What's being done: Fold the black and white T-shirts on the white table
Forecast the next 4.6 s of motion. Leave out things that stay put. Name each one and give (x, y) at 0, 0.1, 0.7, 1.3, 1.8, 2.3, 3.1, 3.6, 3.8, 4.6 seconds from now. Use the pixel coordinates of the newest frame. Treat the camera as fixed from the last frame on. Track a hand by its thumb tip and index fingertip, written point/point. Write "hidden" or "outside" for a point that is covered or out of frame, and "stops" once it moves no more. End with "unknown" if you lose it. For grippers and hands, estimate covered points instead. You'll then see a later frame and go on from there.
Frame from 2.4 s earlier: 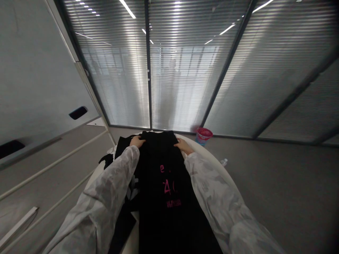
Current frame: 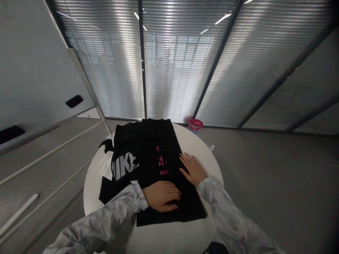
black T-shirt with pink print: (164, 167) (164, 167) (161, 166) (162, 161) (164, 183) (164, 166) (164, 166) (164, 165) (165, 160) hidden
left hand: (176, 208)/(181, 204) (176, 217)/(185, 211) (137, 226)/(148, 210) (143, 172)/(142, 174) (140, 208)/(139, 207) (146, 157)/(146, 157) (154, 151)/(148, 154) (150, 158)/(147, 156) (149, 144)/(147, 142) unknown
right hand: (181, 169)/(178, 156) (178, 171)/(174, 158) (196, 227)/(184, 197) (190, 192)/(185, 185) (202, 197)/(196, 201) (183, 165)/(180, 164) (177, 157)/(178, 158) (180, 161)/(179, 157) (182, 148)/(181, 144) unknown

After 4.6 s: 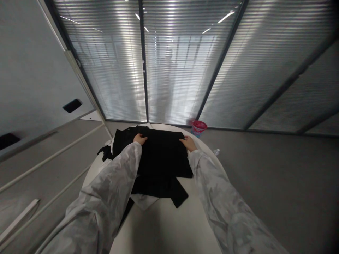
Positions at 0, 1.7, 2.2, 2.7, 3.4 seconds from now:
black T-shirt with pink print: hidden (167, 168) (176, 156) (190, 152) (190, 153)

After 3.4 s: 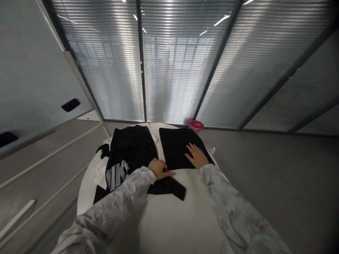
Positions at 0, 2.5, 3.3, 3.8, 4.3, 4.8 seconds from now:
black Nike T-shirt: (132, 155) (139, 162) (150, 176) (147, 175) (157, 167) (154, 166)
right hand: (186, 155)/(185, 147) (160, 151)/(163, 149) (191, 165)/(196, 168) (169, 141)/(171, 138) unknown

